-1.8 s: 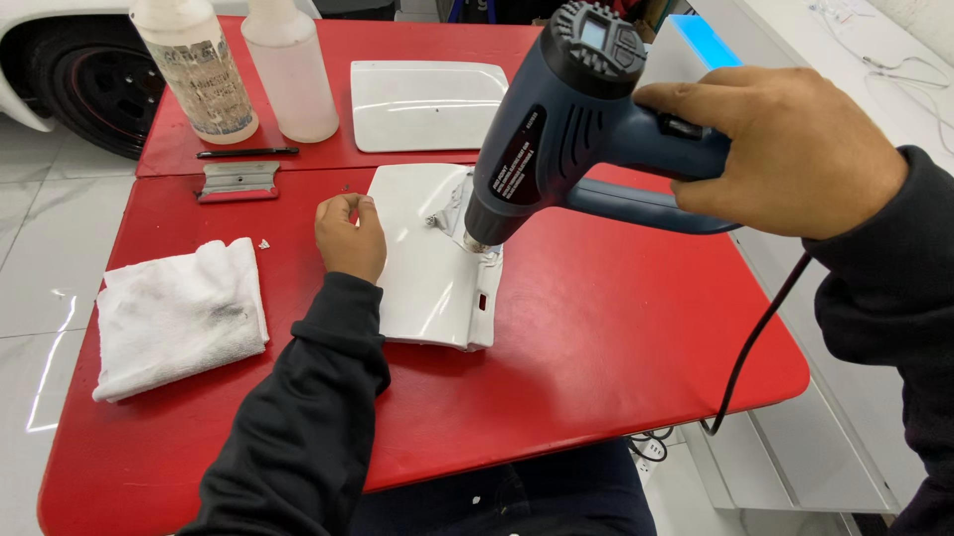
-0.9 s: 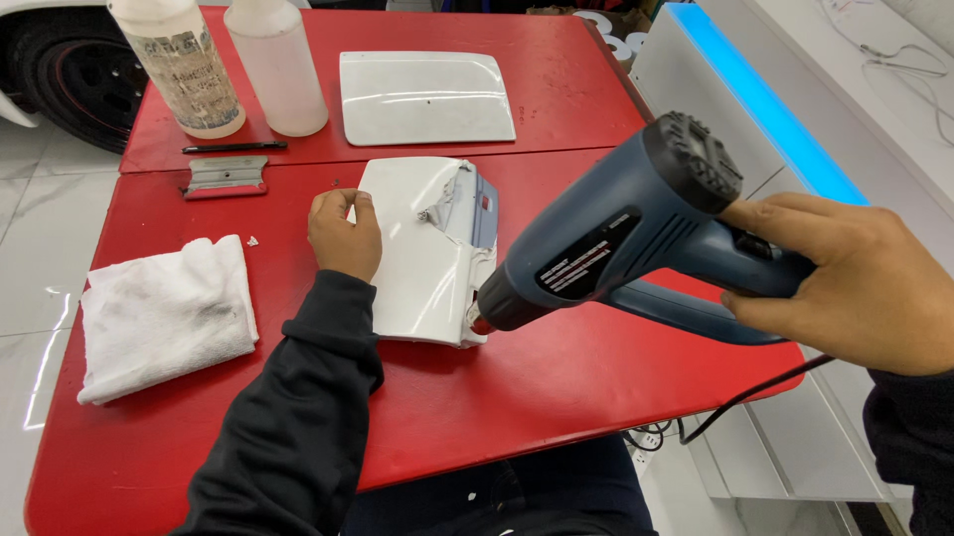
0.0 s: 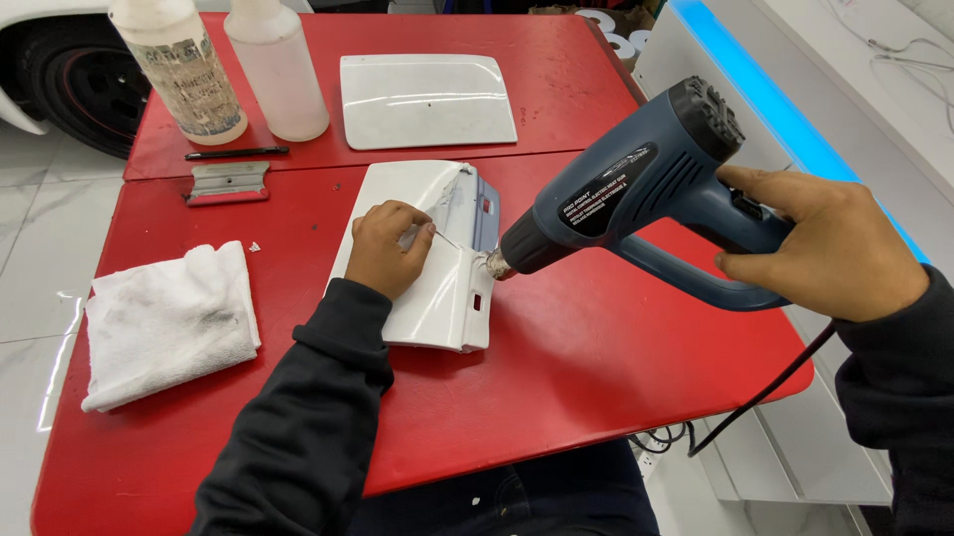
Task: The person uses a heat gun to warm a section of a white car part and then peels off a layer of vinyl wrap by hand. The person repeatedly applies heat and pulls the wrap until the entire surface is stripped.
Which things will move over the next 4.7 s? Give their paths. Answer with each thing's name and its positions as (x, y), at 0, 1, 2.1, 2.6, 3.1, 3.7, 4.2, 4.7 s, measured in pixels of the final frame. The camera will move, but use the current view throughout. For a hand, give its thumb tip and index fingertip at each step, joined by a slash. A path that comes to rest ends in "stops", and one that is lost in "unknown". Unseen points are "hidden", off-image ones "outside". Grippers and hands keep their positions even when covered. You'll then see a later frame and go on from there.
blue heat gun: (656, 194) (690, 184) (643, 182) (643, 179) (633, 189) stops
left hand: (428, 229)/(428, 228) (415, 216)/(418, 219) (417, 213)/(411, 215) (441, 227)/(426, 213) (437, 226)/(425, 212) (443, 230)/(446, 217) (460, 246)/(464, 228) (477, 289)/(482, 252)
right hand: (734, 260)/(714, 171) (734, 258)/(736, 197) (668, 224)/(688, 197) (666, 231)/(694, 214) (634, 243)/(682, 222) (644, 242)/(684, 221) (500, 259)/(490, 239) (504, 258)/(505, 263)

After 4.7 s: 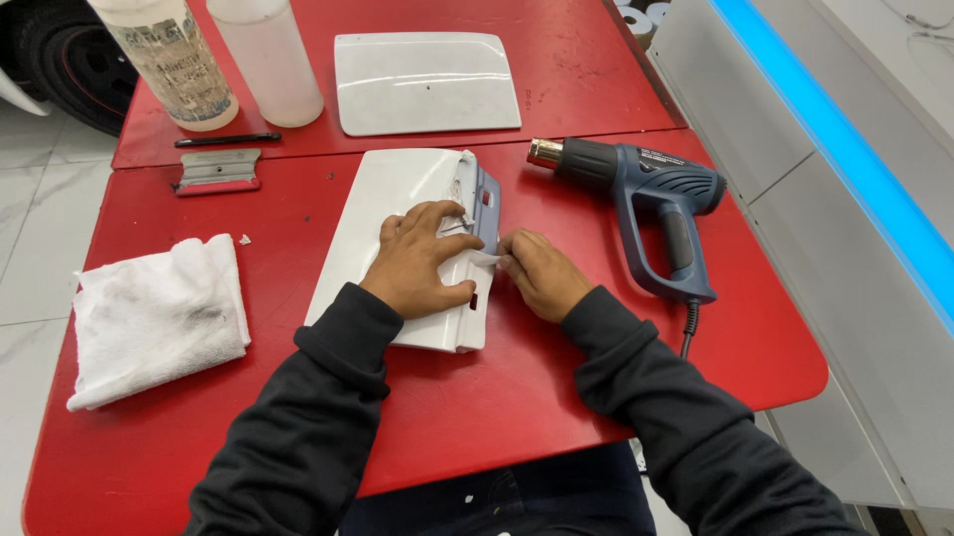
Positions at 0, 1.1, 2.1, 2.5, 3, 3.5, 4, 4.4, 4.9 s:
right hand: (501, 256)/(502, 260) (496, 282)/(506, 258) (510, 270)/(516, 267) (510, 275)/(521, 249) (509, 286)/(515, 272) (492, 273)/(495, 271) (471, 307)/(491, 277) (486, 292)/(489, 283) (482, 282)/(488, 288)

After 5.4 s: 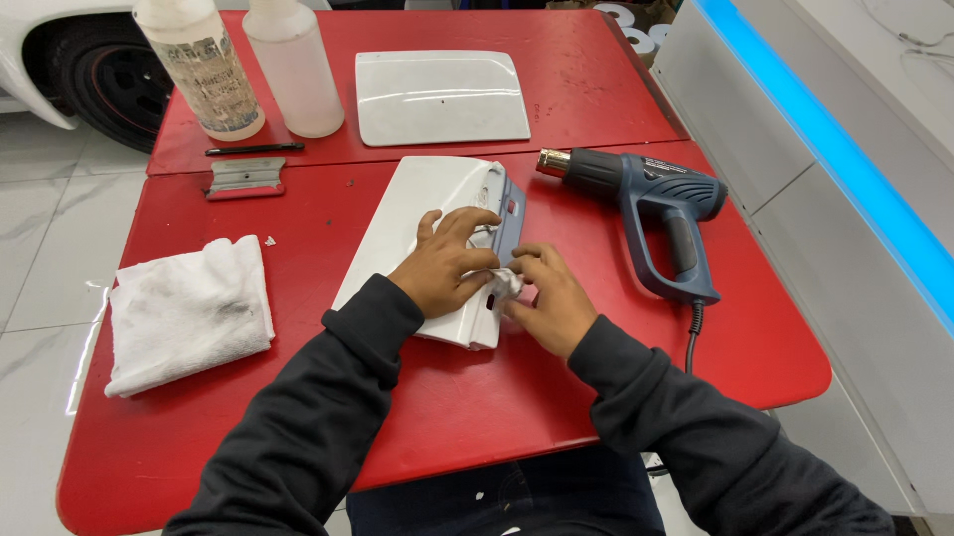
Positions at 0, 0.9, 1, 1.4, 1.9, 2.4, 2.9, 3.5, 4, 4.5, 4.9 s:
white car panel with peeling vinyl wrap: (435, 250) (435, 249) (435, 249) (437, 248) (438, 248) (440, 233) (426, 238) (401, 247) (401, 249) (388, 247) (385, 248)
left hand: (488, 276)/(492, 270) (491, 262)/(489, 262) (492, 266)/(491, 263) (486, 278)/(510, 268) (482, 273)/(497, 276) (473, 246)/(491, 252) (487, 233)/(495, 237) (454, 231)/(464, 228) (462, 229)/(469, 217) (447, 217)/(455, 210) (447, 213)/(445, 217)
right hand: (506, 303)/(507, 274) (496, 320)/(499, 313) (508, 340)/(508, 298) (492, 329)/(498, 309) (479, 345)/(494, 307) (484, 328)/(495, 288) (477, 328)/(492, 287) (494, 300)/(486, 260) (495, 301)/(487, 261) (453, 271)/(460, 250) (451, 257)/(464, 253)

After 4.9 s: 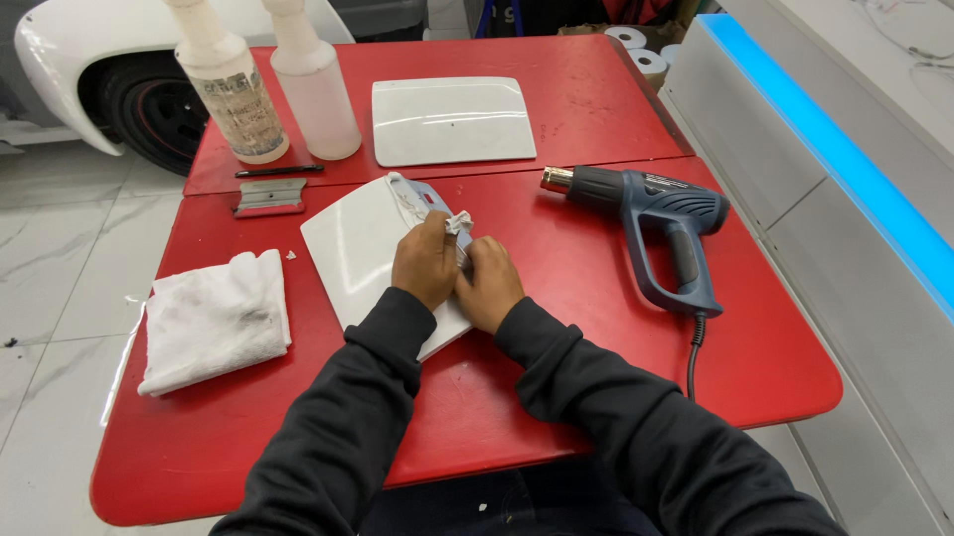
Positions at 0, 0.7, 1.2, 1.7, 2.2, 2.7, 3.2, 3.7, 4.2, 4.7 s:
white car panel with peeling vinyl wrap: (394, 261) (391, 279) (389, 278) (386, 280) (387, 279) (387, 280) (389, 279) (391, 279) (399, 277) (399, 277)
left hand: (450, 228)/(449, 232) (432, 258)/(418, 216) (406, 261)/(425, 226) (401, 255)/(419, 226) (402, 256)/(419, 227) (416, 260)/(424, 229) (413, 257)/(423, 229) (412, 259)/(424, 231) (411, 264)/(420, 227) (409, 262)/(416, 223)
right hand: (456, 270)/(469, 266) (443, 273)/(447, 272) (429, 262)/(433, 259) (407, 280)/(423, 286) (402, 277)/(418, 271) (458, 286)/(455, 282) (441, 353)/(445, 292) (454, 359)/(439, 295) (648, 268)/(694, 276) (677, 260)/(701, 269)

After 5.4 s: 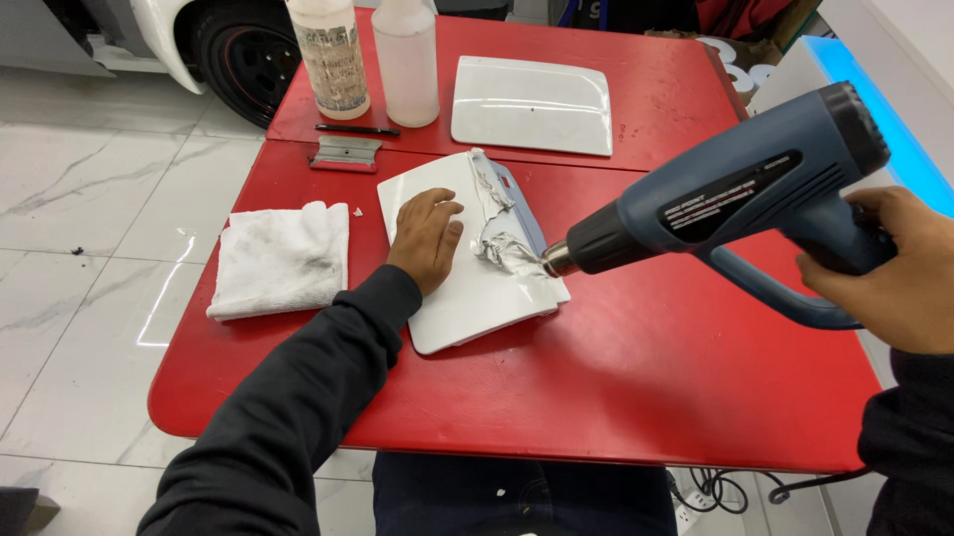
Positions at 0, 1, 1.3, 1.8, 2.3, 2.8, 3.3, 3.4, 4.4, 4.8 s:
blue heat gun: (760, 201) (740, 263) (692, 243) (676, 250) (758, 261) (771, 245) (781, 257) (776, 258) (645, 301) (787, 251)
left hand: (454, 222)/(460, 212) (467, 214)/(446, 236) (464, 185)/(468, 214) (477, 183)/(442, 208) (499, 261)/(522, 246) (509, 252)/(510, 250) (507, 253)/(505, 247) (507, 251)/(510, 244) (459, 224)/(473, 208) (468, 223)/(476, 211)
right hand: (807, 258)/(841, 205) (815, 321)/(812, 270) (783, 271)/(805, 237) (770, 273)/(798, 244) (844, 306)/(860, 247) (865, 301)/(881, 231) (862, 309)/(888, 255) (859, 307)/(899, 257) (725, 309)/(761, 274) (846, 305)/(870, 286)

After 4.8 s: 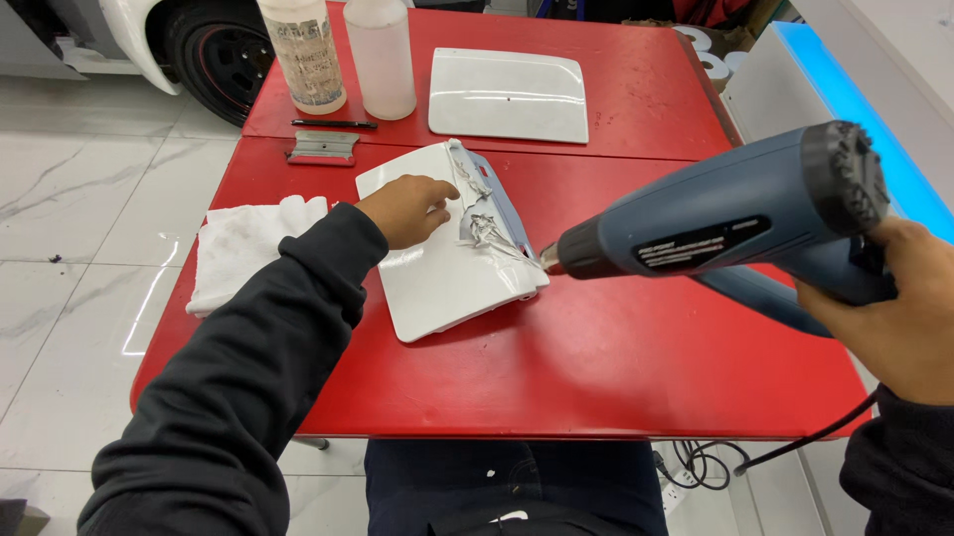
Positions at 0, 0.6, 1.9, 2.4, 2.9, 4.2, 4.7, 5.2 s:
blue heat gun: (745, 223) (691, 225) (710, 224) stops
white car panel with peeling vinyl wrap: (444, 240) (444, 240) (444, 240) (449, 240) (461, 240) stops
left hand: (445, 211)/(454, 200) (442, 204)/(453, 197) (461, 255)/(476, 253) (480, 251)/(480, 254) (533, 308)/(516, 246) (528, 309)/(526, 260) (532, 306)/(549, 286) (539, 304)/(555, 297)
right hand: (801, 273)/(823, 253) (749, 270)/(799, 227) (735, 271)/(772, 290) (536, 263)/(528, 253) (552, 265)/(553, 268) (528, 317)/(552, 304) (539, 305)/(563, 275) (547, 310)/(556, 309)

